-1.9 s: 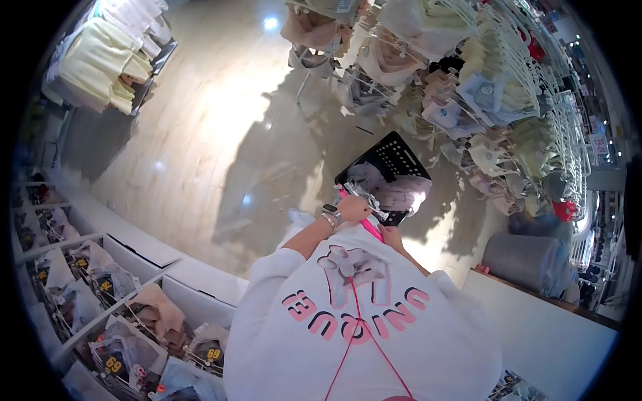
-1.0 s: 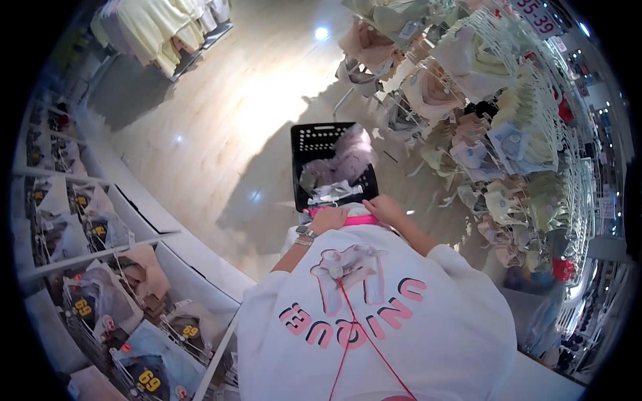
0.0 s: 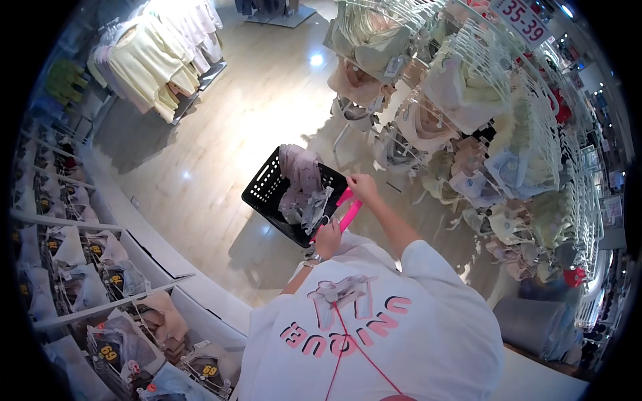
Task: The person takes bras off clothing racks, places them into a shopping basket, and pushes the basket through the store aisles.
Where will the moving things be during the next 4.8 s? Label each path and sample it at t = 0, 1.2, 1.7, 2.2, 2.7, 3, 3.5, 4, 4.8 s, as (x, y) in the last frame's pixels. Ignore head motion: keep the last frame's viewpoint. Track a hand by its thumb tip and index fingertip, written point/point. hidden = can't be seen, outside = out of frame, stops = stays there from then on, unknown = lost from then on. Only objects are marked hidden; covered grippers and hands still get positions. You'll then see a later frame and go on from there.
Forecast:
black shopping basket with pink handles: (296, 196) (223, 179) (186, 186) (165, 177) (151, 162) (145, 163) (146, 174) (144, 183) (145, 182)
left hand: (335, 221)/(335, 232) (252, 177)/(258, 185) (203, 179)/(209, 186) (171, 174)/(177, 179) (161, 167)/(166, 172) (155, 164)/(158, 168) (122, 268)/(122, 270) (127, 292)/(128, 293) (140, 270)/(142, 272)
right hand: (347, 178)/(350, 181) (246, 139)/(254, 144) (208, 143)/(216, 148) (182, 141)/(191, 145) (166, 134)/(174, 137) (160, 132)/(167, 135) (154, 130)/(161, 132) (149, 131)/(154, 132) (148, 131)/(154, 132)

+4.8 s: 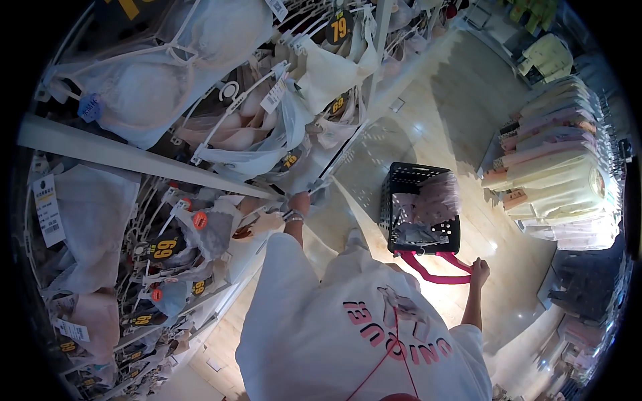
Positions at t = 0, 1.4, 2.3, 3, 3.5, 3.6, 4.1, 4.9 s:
black shopping basket with pink handles: (422, 210) (469, 280) stops
light blue bra: (298, 172) (391, 207) (415, 216) (421, 222) (406, 220) (419, 220) (428, 222) (409, 210)
white plastic hanger: hidden (319, 163) (381, 170) (371, 170) (356, 177) (363, 188) (375, 173) (372, 182)
left hand: (309, 196)/(307, 198) (296, 206)/(307, 199) (360, 197)/(374, 183) (360, 204)/(372, 183) (357, 215)/(363, 189) (380, 236)/(370, 196) (393, 234)/(374, 200) (391, 240)/(379, 209)
right hand: (478, 258)/(474, 265) (414, 220)/(421, 179) (458, 208)/(432, 190) (475, 222)/(430, 199) (423, 225)/(411, 201) (423, 227)/(420, 199) (440, 248)/(436, 207) (426, 210)/(423, 192)

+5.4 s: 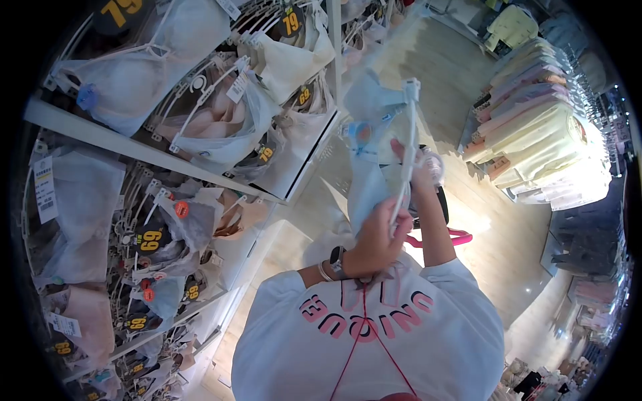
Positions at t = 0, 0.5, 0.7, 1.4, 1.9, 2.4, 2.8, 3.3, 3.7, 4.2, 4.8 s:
light blue bra: (373, 150) (412, 167) (417, 167) (367, 160) (394, 183) (382, 178) (375, 203) (364, 174) (368, 183) (405, 211) (382, 211)
white plastic hanger: (409, 150) (390, 148) (394, 143) (413, 151) (423, 165) (393, 169) (378, 163) (376, 206) (453, 163) (470, 164) (425, 178)
left hand: (407, 220)/(401, 197) (388, 201)/(390, 186) (388, 201)/(389, 186) (422, 218)/(414, 185) (357, 129)/(353, 114) (352, 133)/(356, 133) (376, 161)/(378, 160) (327, 137)/(325, 139) (283, 128)/(292, 132) (415, 202)/(414, 175) (404, 217)/(393, 211)
right hand: (394, 145)/(392, 148) (431, 147)/(424, 156) (439, 148)/(431, 155) (405, 166)/(399, 158) (432, 189)/(422, 188) (402, 194)/(394, 192) (382, 185)/(383, 188) (378, 212)/(381, 208) (447, 156)/(438, 157) (455, 155)/(440, 165) (407, 176)/(403, 185)

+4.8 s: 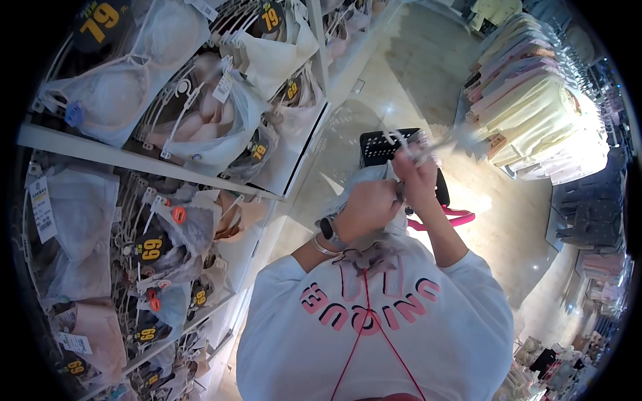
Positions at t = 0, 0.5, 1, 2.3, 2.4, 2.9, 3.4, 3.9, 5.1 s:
light blue bra: (379, 195) (379, 198) (336, 199) (328, 208) (329, 209) (338, 229) (315, 205) (319, 208) (308, 264)
white plastic hanger: (419, 157) (383, 144) (345, 149) (302, 126) (304, 126) (308, 147) (319, 176) (305, 179) hidden
left hand: (402, 199)/(391, 195) (371, 161)/(373, 163) (329, 191)/(328, 198) (325, 212)/(321, 224) (326, 213)/(322, 225) (352, 234)/(343, 243) (295, 202)/(305, 212) (312, 201)/(312, 203) (306, 264)/(304, 270)
right hand: (401, 157)/(397, 166) (375, 154)/(375, 164) (350, 152)/(353, 149) (296, 127)/(301, 125) (298, 128)/(303, 128) (304, 148)/(308, 150) (314, 178)/(320, 180) (302, 181)/(305, 174) (276, 121)/(275, 121)

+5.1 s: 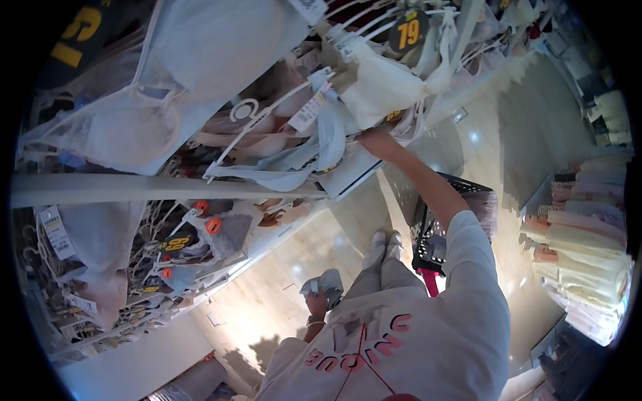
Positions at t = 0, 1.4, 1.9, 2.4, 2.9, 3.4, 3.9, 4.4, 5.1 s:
light blue bra: (323, 288) (370, 245) (510, 281) (478, 338) (458, 309) (453, 355) (464, 364) (457, 377) (454, 393)
left hand: (321, 288)/(317, 290) (354, 254)/(354, 259) (428, 230)/(425, 199) (426, 362)/(459, 326) (437, 282)/(460, 286) (433, 331)/(460, 314) (447, 303)/(467, 282) (442, 321)/(464, 306) outside
right hand: (361, 145)/(361, 142) (389, 268)/(405, 222) (536, 299)/(535, 281) (455, 348)/(486, 341) (413, 352)/(424, 344) outside/(472, 381) outside outside (431, 387)/(457, 395)

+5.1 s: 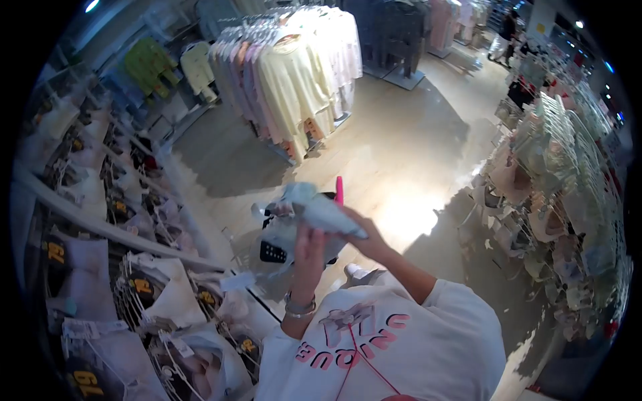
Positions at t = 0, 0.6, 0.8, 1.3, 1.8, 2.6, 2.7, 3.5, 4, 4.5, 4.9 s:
light blue bra: (316, 216) (362, 196) (366, 201) (327, 228) (303, 247) (333, 253) (332, 252) (324, 245) (320, 249) (323, 253) (327, 268)
left hand: (319, 227)/(322, 211) (354, 235)/(329, 210) (354, 244)/(336, 225) (327, 241)/(331, 236) (286, 241)/(290, 225) (281, 268)/(318, 253) (270, 274)/(314, 249) (312, 242)/(307, 233) (283, 247)/(300, 240) (297, 266)/(305, 260) (316, 277)/(314, 266)
right hand: (338, 234)/(337, 202) (389, 182)/(377, 179) (394, 181)/(382, 177) (345, 205)/(353, 193) (330, 260)/(324, 243) (353, 210)/(340, 213) (357, 208)/(343, 211) (340, 240)/(333, 235) (332, 239)/(327, 245) (335, 223)/(324, 234) (335, 241)/(328, 250)

